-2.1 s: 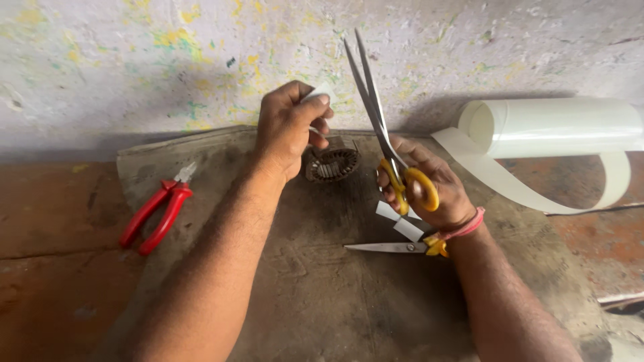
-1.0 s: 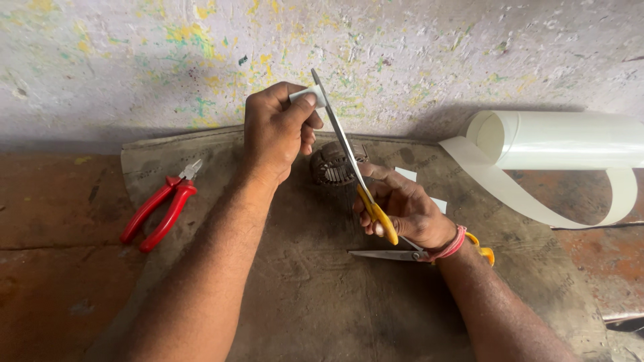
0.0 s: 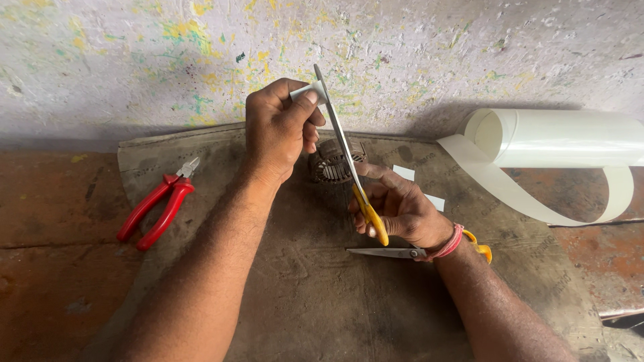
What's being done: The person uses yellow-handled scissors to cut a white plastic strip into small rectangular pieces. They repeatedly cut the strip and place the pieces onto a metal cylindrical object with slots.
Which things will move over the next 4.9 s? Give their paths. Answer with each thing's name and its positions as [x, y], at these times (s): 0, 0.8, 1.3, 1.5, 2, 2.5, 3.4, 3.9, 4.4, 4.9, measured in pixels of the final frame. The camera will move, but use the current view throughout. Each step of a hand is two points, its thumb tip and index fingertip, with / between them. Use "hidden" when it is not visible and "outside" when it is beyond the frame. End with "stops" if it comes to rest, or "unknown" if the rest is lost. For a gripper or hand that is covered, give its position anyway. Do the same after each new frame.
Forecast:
large yellow-handled scissors: [355, 177] [359, 178] [399, 162] [427, 168] [411, 164] [443, 190] stops
yellow-handled scissors: [423, 253] [423, 253] [423, 253] [423, 253] [423, 253] [423, 253] [423, 253] [423, 253] [423, 253] [470, 270]
small white plastic piece: [309, 93] [308, 94] [312, 104] [327, 144] [359, 231] [343, 243] stops
left hand: [314, 93]/[320, 99] [314, 96]/[319, 98] [320, 106]/[314, 114] [340, 115]/[321, 127] [361, 215]/[360, 212] [336, 230]/[337, 211] [336, 229]/[338, 211] [335, 233]/[338, 216] [332, 237]/[338, 225] [336, 257]/[333, 240]
right hand: [371, 227]/[356, 167] [377, 229]/[361, 171] [418, 199]/[413, 174] [442, 195]/[442, 180] [413, 181]/[413, 169] [347, 239]/[345, 226] [350, 236]/[349, 229] [349, 239]/[347, 234] [358, 249]/[345, 241] [394, 265]/[381, 249]

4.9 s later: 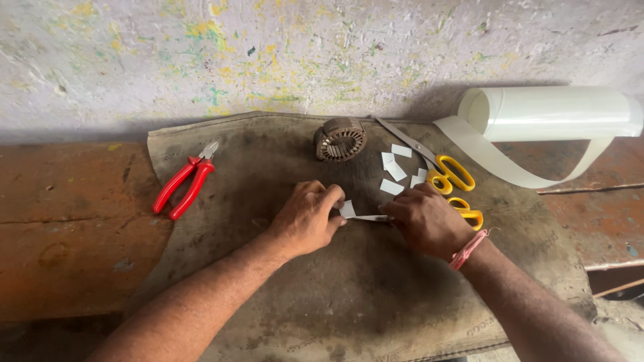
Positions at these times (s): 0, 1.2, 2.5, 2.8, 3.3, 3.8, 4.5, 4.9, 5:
yellow-handled scissors: [453, 216] [439, 216] [436, 220] [434, 227] [432, 229] [435, 235] [436, 231] [446, 218] [446, 218]
small white plastic piece: [347, 209] [355, 205] [361, 202] [361, 200] [356, 200] [361, 200] [361, 201] [362, 200] [366, 196]
left hand: [341, 219]/[338, 203] [356, 214]/[351, 192] [352, 213]/[335, 172] [339, 199]/[344, 160] [342, 210]/[359, 171] [341, 208]/[355, 168] [343, 205]/[358, 169] [353, 206]/[353, 188] [357, 198]/[353, 188]
right hand: [392, 224]/[380, 210] [366, 205]/[373, 201] [376, 204]/[369, 195] [382, 210]/[366, 194] [380, 217]/[362, 199] [379, 222]/[363, 202] [382, 223]/[363, 209] [384, 217]/[379, 207] [388, 196]/[387, 190]

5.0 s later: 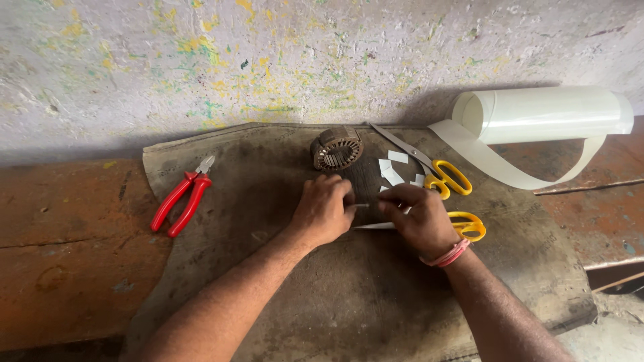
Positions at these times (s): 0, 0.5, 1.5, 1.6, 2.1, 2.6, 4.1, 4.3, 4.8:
small white plastic piece: [360, 205] [358, 176] [351, 189] [349, 190] [357, 167] [353, 152] hidden [353, 159] [353, 159]
slotted metal cylinder (motor stator): [336, 149] [336, 149] [336, 149] [336, 149] [340, 144] [338, 136] [345, 137] stops
left hand: [351, 208]/[347, 197] [356, 190]/[354, 182] [341, 186]/[343, 183] [341, 187]/[342, 185] [342, 142]/[324, 119] [342, 124]/[329, 126] [353, 135]/[335, 124] [352, 135]/[336, 125] [353, 139]/[336, 130]
right hand: [382, 205]/[381, 199] [358, 184]/[355, 181] [355, 202]/[348, 182] [355, 200]/[350, 184] [359, 170]/[363, 161] [353, 156]/[360, 149] [352, 160]/[349, 152] [349, 164]/[352, 153] [344, 168]/[356, 147]

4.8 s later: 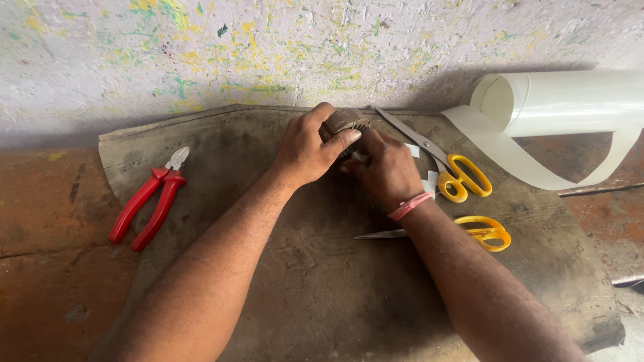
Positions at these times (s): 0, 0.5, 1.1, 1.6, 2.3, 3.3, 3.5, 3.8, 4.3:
left hand: [359, 134]/[337, 121] [353, 131]/[329, 114] [359, 129]/[333, 114] [358, 129]/[334, 114] [361, 132]/[335, 114] [359, 130]/[327, 109] [358, 131]/[341, 123] [361, 131]/[344, 125] [356, 128]/[327, 113]
right hand: [347, 167]/[361, 143] [363, 164]/[388, 159] [356, 160]/[386, 158] [356, 157]/[383, 154] [357, 159]/[372, 121] [365, 159]/[371, 120] [364, 157]/[371, 119] [361, 156]/[373, 128] [367, 166]/[366, 154]

